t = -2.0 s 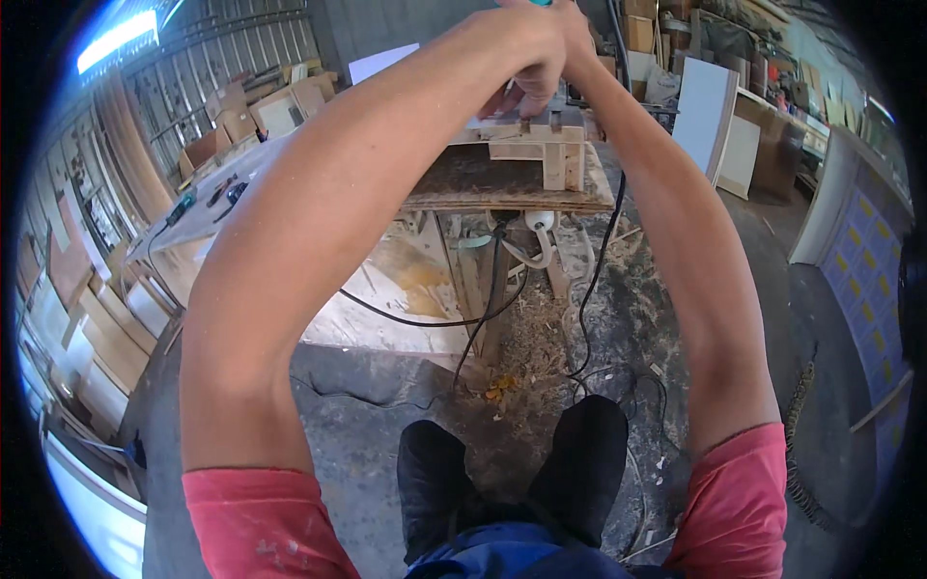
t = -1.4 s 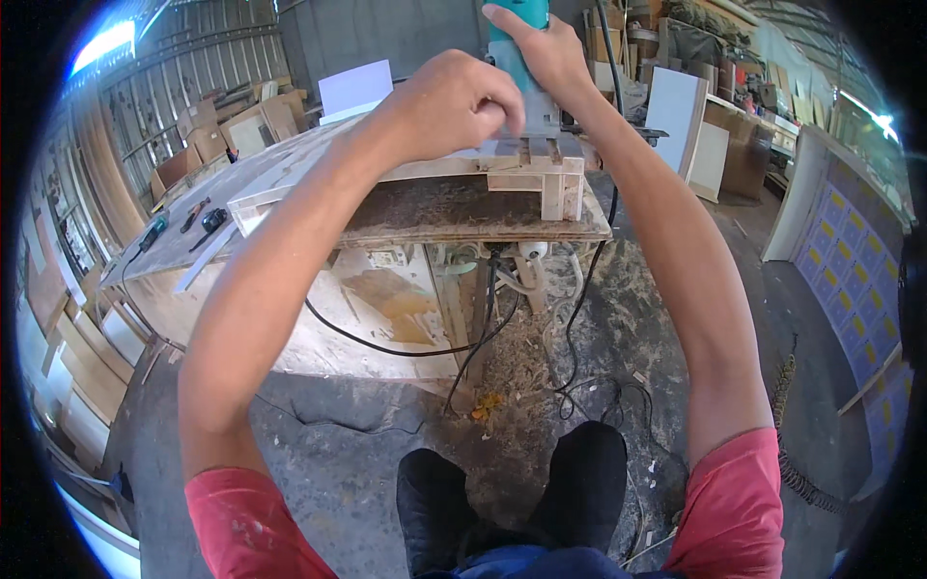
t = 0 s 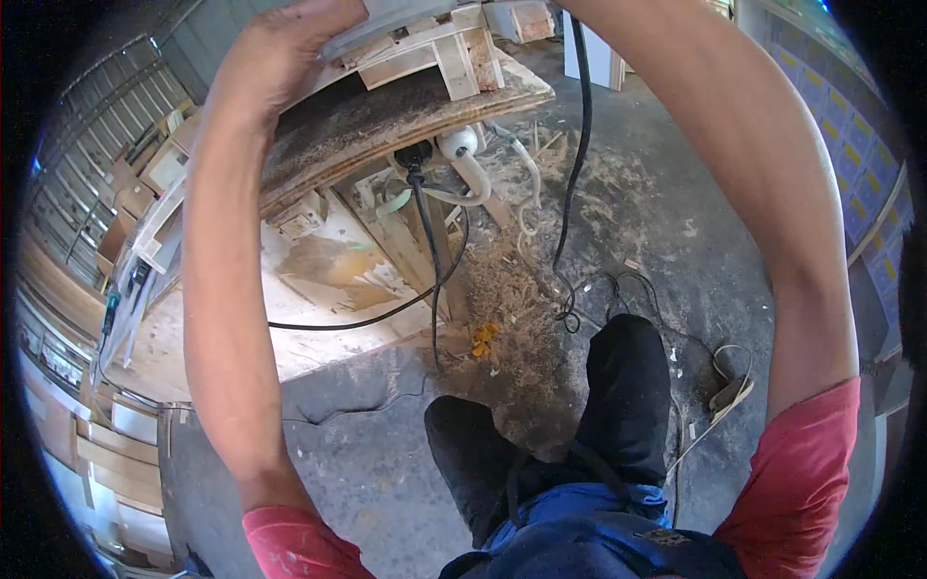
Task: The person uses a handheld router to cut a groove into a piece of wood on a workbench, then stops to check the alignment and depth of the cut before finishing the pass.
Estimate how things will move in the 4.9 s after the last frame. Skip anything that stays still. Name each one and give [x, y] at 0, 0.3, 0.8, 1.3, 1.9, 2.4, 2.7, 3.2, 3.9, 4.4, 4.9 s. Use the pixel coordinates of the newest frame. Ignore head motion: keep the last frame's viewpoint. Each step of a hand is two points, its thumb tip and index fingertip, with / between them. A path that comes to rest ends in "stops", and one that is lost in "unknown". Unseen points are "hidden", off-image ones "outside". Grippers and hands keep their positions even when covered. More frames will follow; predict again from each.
teal trim router with clear base and edge guide: [394, 12] outside outside hidden hidden hidden [385, 21] outside outside outside outside
left hand: [340, 13]/[350, 19] [357, 12]/[359, 20] [346, 10]/[350, 21] outside/[376, 6] outside/[368, 13] [369, 1]/[373, 11] [364, 3]/[370, 20] [342, 24]/[363, 21] [345, 38]/[362, 30] [346, 40]/[358, 29] [353, 43]/[362, 37]

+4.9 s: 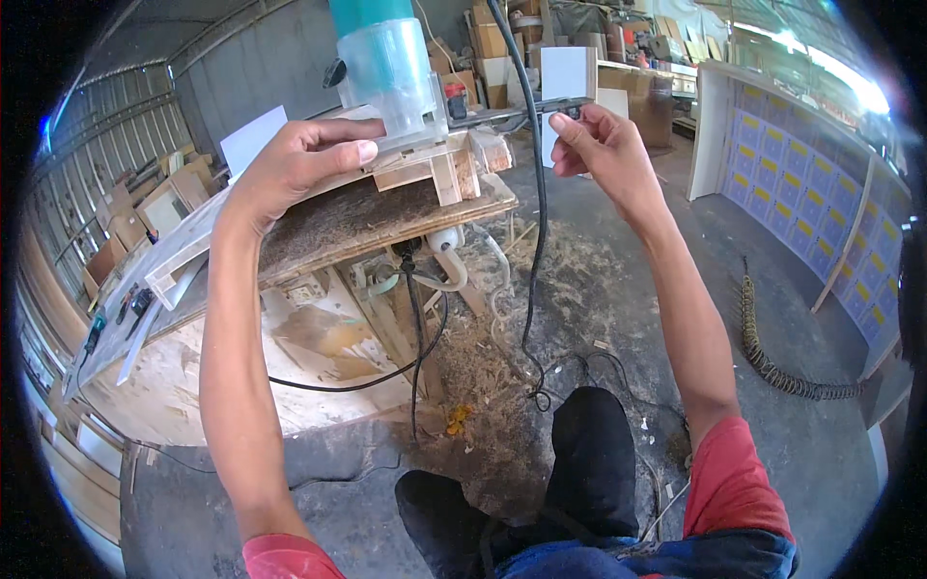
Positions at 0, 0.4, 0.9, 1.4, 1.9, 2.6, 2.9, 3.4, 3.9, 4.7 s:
teal trim router with clear base and edge guide: [385, 61] [384, 59] [385, 64] [393, 76] [389, 69] [395, 75] [395, 87] [395, 77] [399, 85] [396, 78]
left hand: [371, 150]/[374, 139] [373, 153]/[376, 141] [384, 156]/[372, 132] [381, 153]/[366, 131] [386, 155]/[372, 133] [432, 154]/[384, 131] [436, 156]/[375, 132] [435, 154]/[382, 127] [437, 155]/[381, 131] [387, 148]/[377, 137]
right hand: [550, 118]/[560, 137] [543, 124]/[565, 87] [559, 115]/[567, 134] [540, 117]/[562, 143] [563, 129]/[593, 122] [535, 113]/[537, 97] [530, 114]/[529, 99] [538, 112]/[535, 97] [529, 122]/[535, 104] [535, 118]/[538, 89]

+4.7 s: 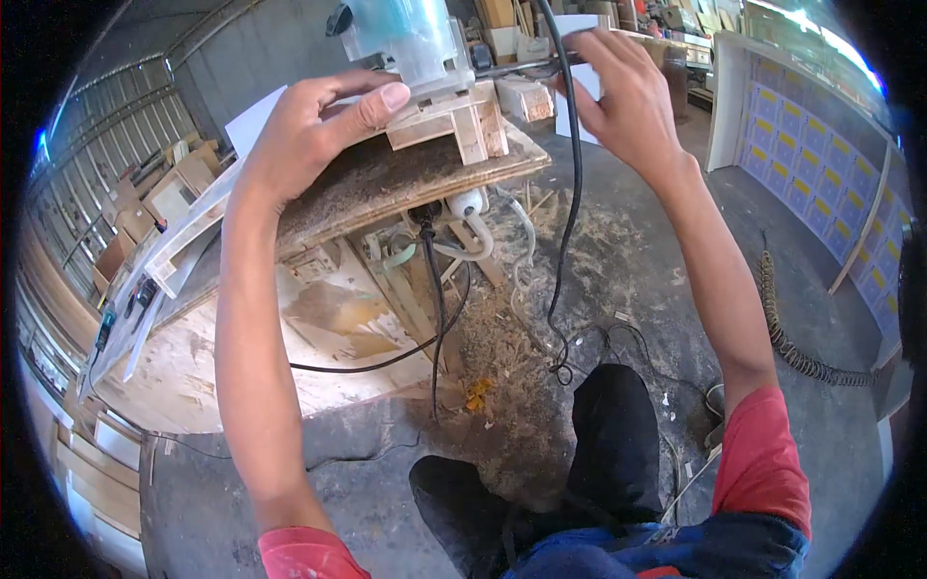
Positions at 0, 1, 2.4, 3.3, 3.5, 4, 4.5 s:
teal trim router with clear base and edge guide: [408, 29] hidden [412, 47] [428, 69] [410, 80] hidden hidden
left hand: [402, 101]/[388, 95] [403, 84]/[404, 73] [392, 85]/[383, 74] [367, 90]/[369, 74] [365, 68]/[371, 71] [406, 61]/[395, 69] [394, 65]/[395, 74]
right hand: [564, 73]/[566, 41] outside outside outside stops

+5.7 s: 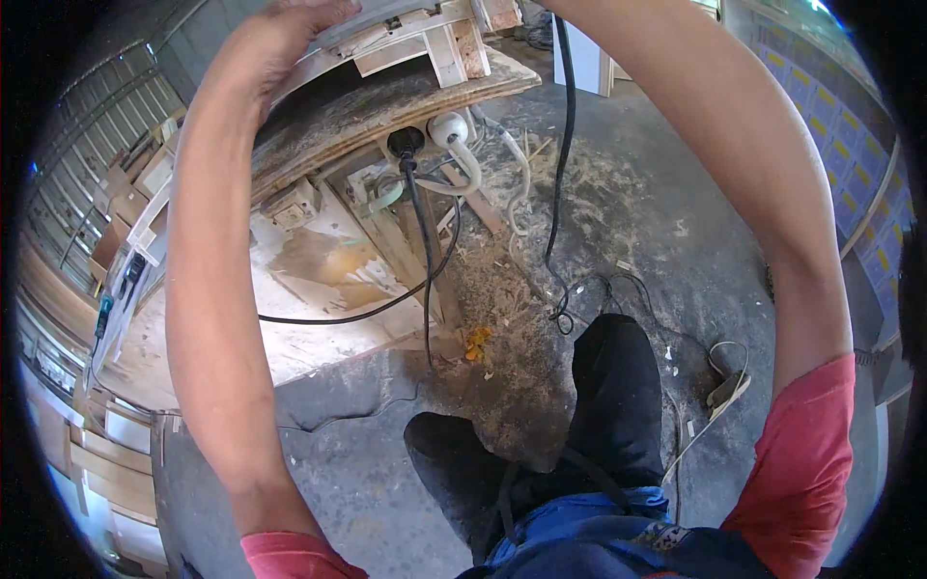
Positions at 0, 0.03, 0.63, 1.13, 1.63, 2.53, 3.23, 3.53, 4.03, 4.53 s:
teal trim router with clear base and edge guide: [380, 10] [379, 10] [374, 14] outside outside outside [382, 13] [385, 13] hidden hidden
left hand: [345, 11]/[353, 20] [344, 11]/[352, 19] [301, 23]/[325, 21] [327, 17]/[347, 17] [339, 17]/[354, 26] [343, 13]/[360, 18] [335, 10]/[349, 21] [328, 12]/[347, 15] outside/[355, 11] outside/[370, 12]

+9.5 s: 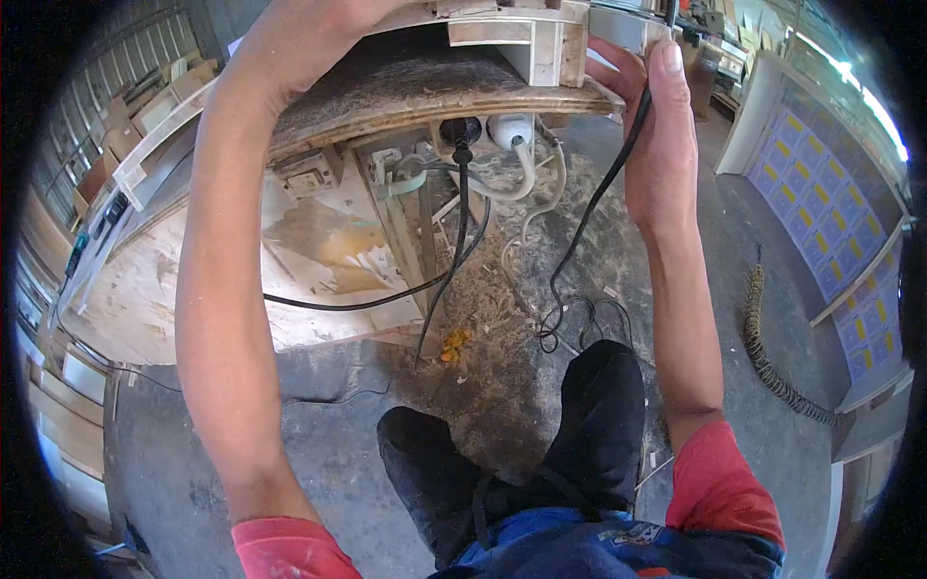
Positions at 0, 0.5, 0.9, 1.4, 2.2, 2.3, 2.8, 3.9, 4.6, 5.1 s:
left hand: outside outside/[442, 3] outside/[439, 2] outside outside outside outside outside outside outside
right hand: [674, 49]/[597, 30] [720, 74]/[687, 50] [699, 44]/[668, 39] [706, 45]/[660, 35] [703, 38]/[653, 33] [703, 40]/[659, 35] [699, 36]/[670, 44] unknown

